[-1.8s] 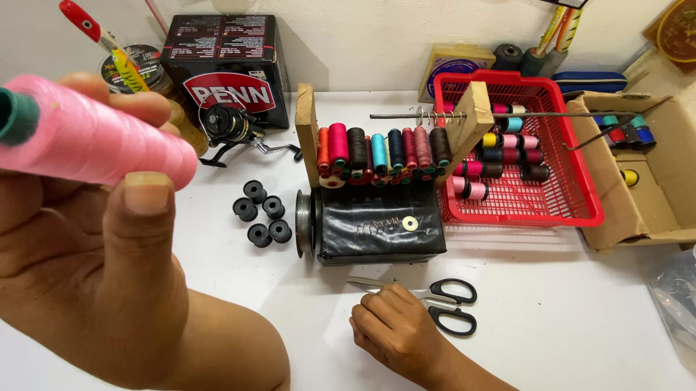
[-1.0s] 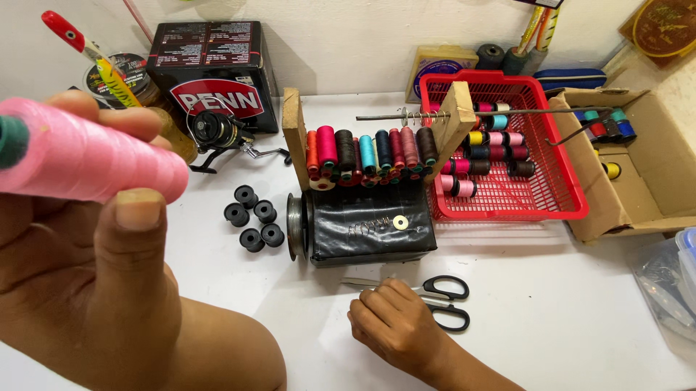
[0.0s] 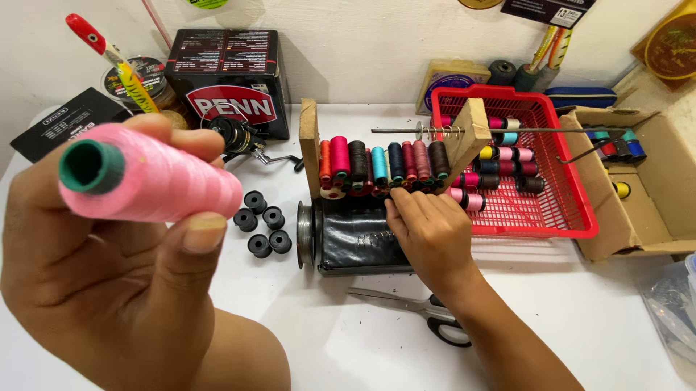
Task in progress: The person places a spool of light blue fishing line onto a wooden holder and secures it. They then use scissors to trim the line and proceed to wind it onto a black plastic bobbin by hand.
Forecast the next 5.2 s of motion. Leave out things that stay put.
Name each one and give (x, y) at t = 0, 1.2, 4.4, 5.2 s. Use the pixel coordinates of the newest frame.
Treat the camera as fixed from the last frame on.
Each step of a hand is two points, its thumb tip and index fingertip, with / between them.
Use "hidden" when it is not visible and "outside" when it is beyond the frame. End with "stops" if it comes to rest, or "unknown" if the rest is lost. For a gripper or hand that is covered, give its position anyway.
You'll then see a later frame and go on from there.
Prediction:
pink thread spool: (152, 179) (208, 172) (415, 180) (415, 180)
light blue thread spool: (378, 165) (389, 171) (668, 204) (668, 206)
left hand: (205, 216)/(129, 165) (255, 214)/(189, 151) (361, 183)/(359, 166) (361, 195)/(348, 172)
right hand: (390, 195)/(395, 198) (415, 188)/(406, 206) (661, 272)/(663, 274) (646, 267)/(656, 283)

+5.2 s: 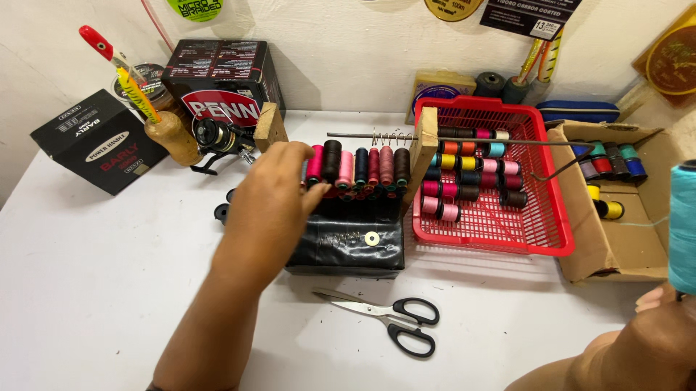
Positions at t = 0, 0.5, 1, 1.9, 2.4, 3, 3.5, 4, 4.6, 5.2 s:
light blue thread spool: (684, 228) (621, 201) (470, 189) (396, 223) (379, 202) (377, 204) (355, 182) (312, 136) (309, 132) (341, 137)
left hand: (323, 186)/(310, 164) (275, 171)/(271, 159) (343, 194)/(343, 169) (389, 232)/(394, 207) (381, 229)/(371, 195) (374, 225)/(372, 203) (353, 198)/(355, 173) (308, 144)/(309, 133) (307, 139)/(305, 128) (341, 141)/(337, 132)
right hand: (662, 294)/(671, 312) (648, 331)/(643, 313) (506, 211)/(515, 210) (431, 234)/(434, 221) (424, 231)/(422, 211) (383, 237)/(380, 230) (380, 224)/(382, 221) (493, 190)/(489, 184) (518, 188)/(516, 180) (578, 176)/(573, 169)

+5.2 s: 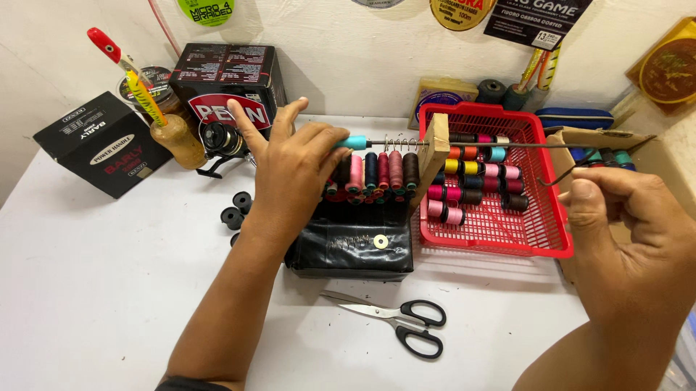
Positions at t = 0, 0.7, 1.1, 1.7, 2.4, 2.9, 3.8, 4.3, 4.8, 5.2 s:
small metal washer: (381, 241) (381, 241) (381, 241) (381, 241) (383, 244) hidden hidden (380, 244) (381, 246) (358, 270)
left hand: (349, 146)/(346, 137) (358, 152)/(355, 124) (321, 148)/(309, 109) (346, 246)/(351, 231) (347, 265)/(350, 244) (346, 267)/(347, 243) (342, 267)/(344, 241) (342, 265)/(343, 240) (342, 264)/(345, 244) (358, 284)/(362, 258)
right hand: (586, 182)/(580, 175) (590, 198)/(589, 188) (596, 208)/(590, 196) (397, 232)/(393, 229) (377, 251)/(385, 240) (382, 243)/(381, 240) (384, 250)/(384, 238) (382, 250)/(382, 240) (390, 249)/(386, 243) (361, 267)/(362, 266)

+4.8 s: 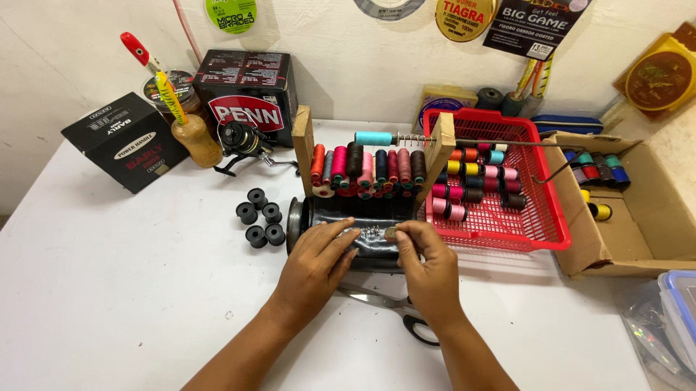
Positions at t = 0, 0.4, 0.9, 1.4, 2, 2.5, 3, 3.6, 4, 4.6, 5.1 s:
small metal washer: (390, 234) (370, 254) (364, 217) (345, 136) (353, 135) stops
left hand: (354, 250)/(357, 230) (370, 266)/(374, 242) (363, 220)/(365, 220) (339, 142)/(346, 136) (348, 144)/(353, 131) (353, 149)/(353, 129) (352, 149)/(353, 128) (356, 154)/(352, 127) (348, 163)/(344, 152) (357, 233)/(354, 229) (326, 143)/(326, 138)
right hand: (399, 236)/(394, 231) (372, 253)/(372, 253) (404, 220)/(400, 220) (555, 151)/(537, 158) (578, 154)/(573, 145) (579, 151)/(576, 145) (576, 151)/(572, 143) (568, 149)/(565, 143) stops

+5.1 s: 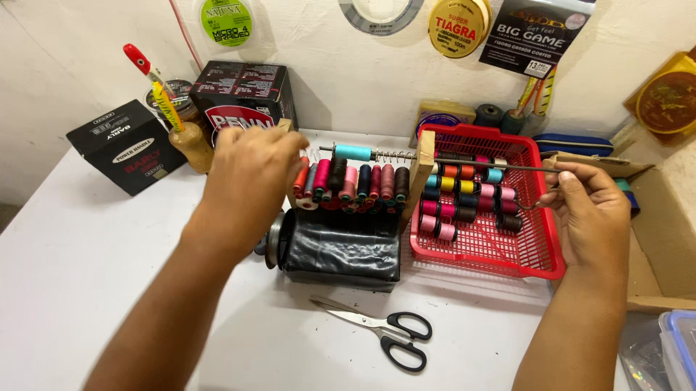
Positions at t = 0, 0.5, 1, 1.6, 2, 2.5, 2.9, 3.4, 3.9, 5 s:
metal rod with crank handle: (452, 162) (454, 163) (452, 162) (420, 159) (417, 157) (415, 157) (416, 159) (417, 158) (416, 159) (362, 155)
left hand: (303, 157)/(304, 151) (282, 148)/(295, 155) (312, 150)/(315, 154) (299, 156)/(309, 131) (303, 154)/(302, 145) (300, 157)/(304, 137) (297, 150)/(307, 140) (300, 150)/(308, 139) (299, 149)/(308, 139) (295, 173)/(285, 132)
right hand: (565, 174)/(560, 167) (563, 176)/(559, 170) (564, 173)/(563, 167) (543, 169)/(535, 165) (542, 169)/(533, 163) (538, 170)/(529, 164) (538, 169)/(530, 164) (535, 169)/(527, 165) (535, 172)/(526, 168) (480, 170)/(473, 163)

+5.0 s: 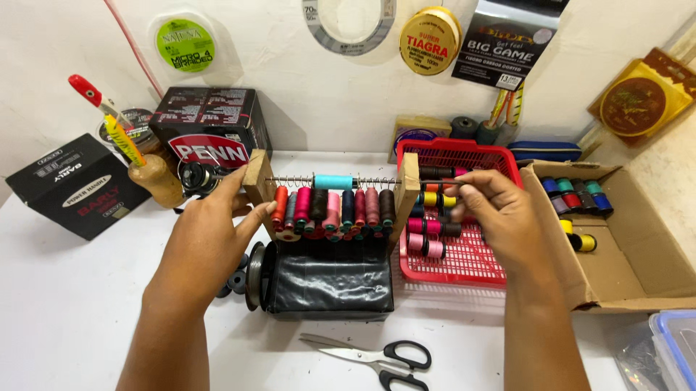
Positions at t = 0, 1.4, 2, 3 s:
left hand: (271, 208)/(257, 164) (264, 200)/(250, 175) (263, 201)/(251, 175) (318, 203)/(319, 180)
right hand: (464, 189)/(456, 182) (452, 186)/(445, 178) (456, 184)/(446, 178) (506, 178)/(495, 168)

